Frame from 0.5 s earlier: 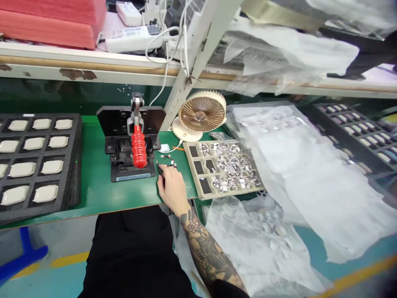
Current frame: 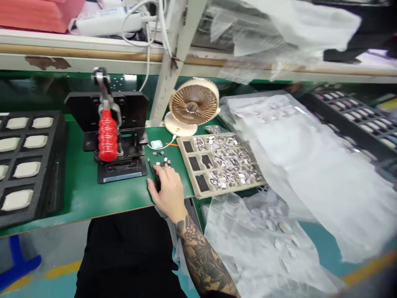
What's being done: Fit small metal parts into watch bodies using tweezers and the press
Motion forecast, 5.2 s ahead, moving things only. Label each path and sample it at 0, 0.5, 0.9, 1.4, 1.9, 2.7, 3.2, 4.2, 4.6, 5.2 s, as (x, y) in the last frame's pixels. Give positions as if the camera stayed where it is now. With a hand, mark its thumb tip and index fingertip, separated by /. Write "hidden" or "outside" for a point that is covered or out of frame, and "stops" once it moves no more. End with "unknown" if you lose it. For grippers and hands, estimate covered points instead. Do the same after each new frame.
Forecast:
press lever with red handle: (107, 136) (118, 130) (130, 22) stops
black foam tray of white-backed watches: (22, 164) (22, 164) (22, 164) (22, 164) (22, 164) outside (16, 112) (72, 91) stops
watch body with white back: hidden hidden (112, 160) (16, 184) outside outside hidden hidden hidden hidden
watch body with yellow battery: hidden hidden hidden hidden hidden hidden (45, 170) (49, 167) (73, 172) (113, 180)
black tweezers: (153, 171) (153, 171) (153, 171) (153, 171) (153, 171) (153, 171) (153, 171) (153, 171) (149, 176) (142, 187)
right hand: (150, 179)/(152, 168) (106, 164)/(91, 127) (104, 91)/(120, 9) (132, 174)/(137, 159) unknown

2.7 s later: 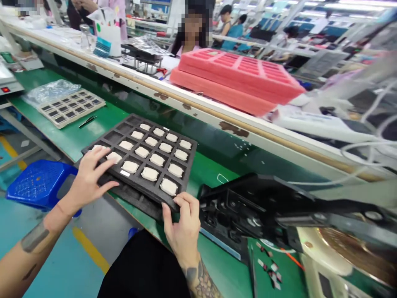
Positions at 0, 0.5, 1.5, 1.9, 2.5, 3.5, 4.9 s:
black foam tray of white-backed watches: (146, 157) (174, 134) (224, 144) stops
watch body with yellow battery: hidden (159, 179) (161, 179) (178, 200) (212, 243) (209, 243) (208, 245)
black tweezers: (253, 272) (253, 272) (253, 272) (261, 285) outside (252, 280) (261, 275)
left hand: (113, 171)/(116, 155) (163, 137)/(174, 133) (167, 177)/(160, 178) (161, 179)/(155, 180) (218, 247)/(216, 238) (216, 251)/(215, 232) (221, 257)/(212, 240)
right hand: (167, 201)/(171, 198) (215, 265)/(220, 257) (255, 276)/(261, 261) (264, 290)/(255, 275) (253, 287)/(255, 277) (240, 272)/(234, 265) outside

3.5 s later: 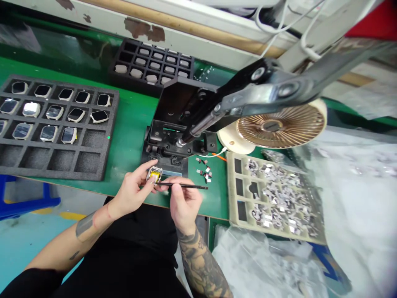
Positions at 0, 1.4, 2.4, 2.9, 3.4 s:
watch body with yellow battery: (154, 175) (155, 176) (161, 184) (159, 180) (162, 187)
black tweezers: (183, 185) (193, 178) stops
small metal part: hidden hidden (232, 188) (171, 184) (170, 190)
left hand: (157, 178)/(159, 163) (163, 181)/(158, 170) (164, 188)/(167, 185) (162, 185)/(166, 181) (164, 190)/(169, 186)
right hand: (175, 184)/(171, 181) (225, 195)/(225, 182) (243, 187)/(235, 180) (172, 185)/(177, 180) (170, 192)/(174, 191)

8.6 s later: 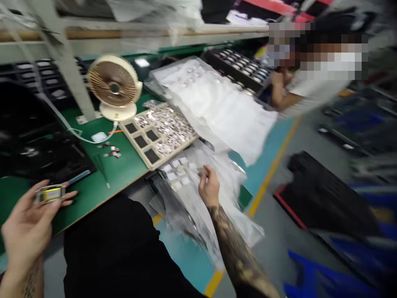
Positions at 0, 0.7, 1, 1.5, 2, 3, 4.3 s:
press lever with red handle: hidden outside outside outside outside outside (20, 126)
watch body with yellow battery: (50, 195) (54, 192) (53, 195) (48, 185) (64, 168) hidden hidden
watch body with yellow battery: hidden outside outside outside outside outside (66, 186)
black tweezers: (102, 171) (102, 171) (102, 171) (102, 171) (102, 171) hidden (62, 196)
white watch back cover: hidden (53, 190) (51, 192) (47, 184) (63, 167) hidden hidden
left hand: (66, 196)/(49, 180) (61, 197)/(57, 180) (47, 198)/(53, 187) (53, 187)/(52, 175) (64, 171)/(69, 168) outside (62, 190)/(58, 176)
right hand: (205, 173)/(201, 164) (61, 194)/(41, 190) (59, 192)/(53, 186) (28, 118)/(25, 114) (1, 83)/(1, 83) outside (63, 199)/(44, 192)

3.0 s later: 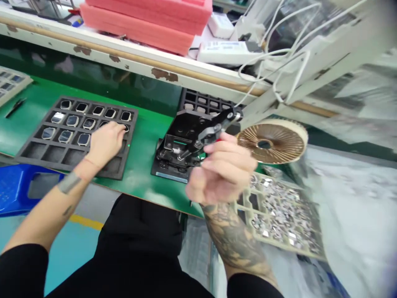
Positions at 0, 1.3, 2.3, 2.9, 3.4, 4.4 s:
press lever with red handle: (222, 147) (229, 161) stops
watch body with yellow battery: (124, 128) (169, 180) (167, 179) (167, 182) (165, 177) (165, 182)
black tweezers: hidden (177, 194) (198, 198) (193, 195) (195, 200) (192, 192)
left hand: (126, 135)/(127, 133) (169, 183)/(172, 171) (170, 179)/(170, 177) (169, 184)/(172, 178) (168, 179)/(170, 174) (169, 183)/(170, 179)
right hand: (197, 168)/(199, 162) (170, 192)/(177, 186) (188, 192)/(190, 188) (182, 189)/(183, 185) (189, 193)/(189, 188) (183, 187)/(181, 183)

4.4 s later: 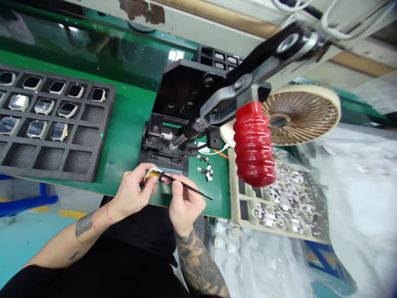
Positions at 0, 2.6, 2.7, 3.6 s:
watch body with yellow battery: (153, 175) hidden (147, 172) (163, 184)
small metal part: hidden hidden (283, 220) (174, 185)
right hand: (174, 180)/(172, 175) (277, 214)/(269, 214) (285, 218)/(277, 216) (178, 184)/(175, 185)

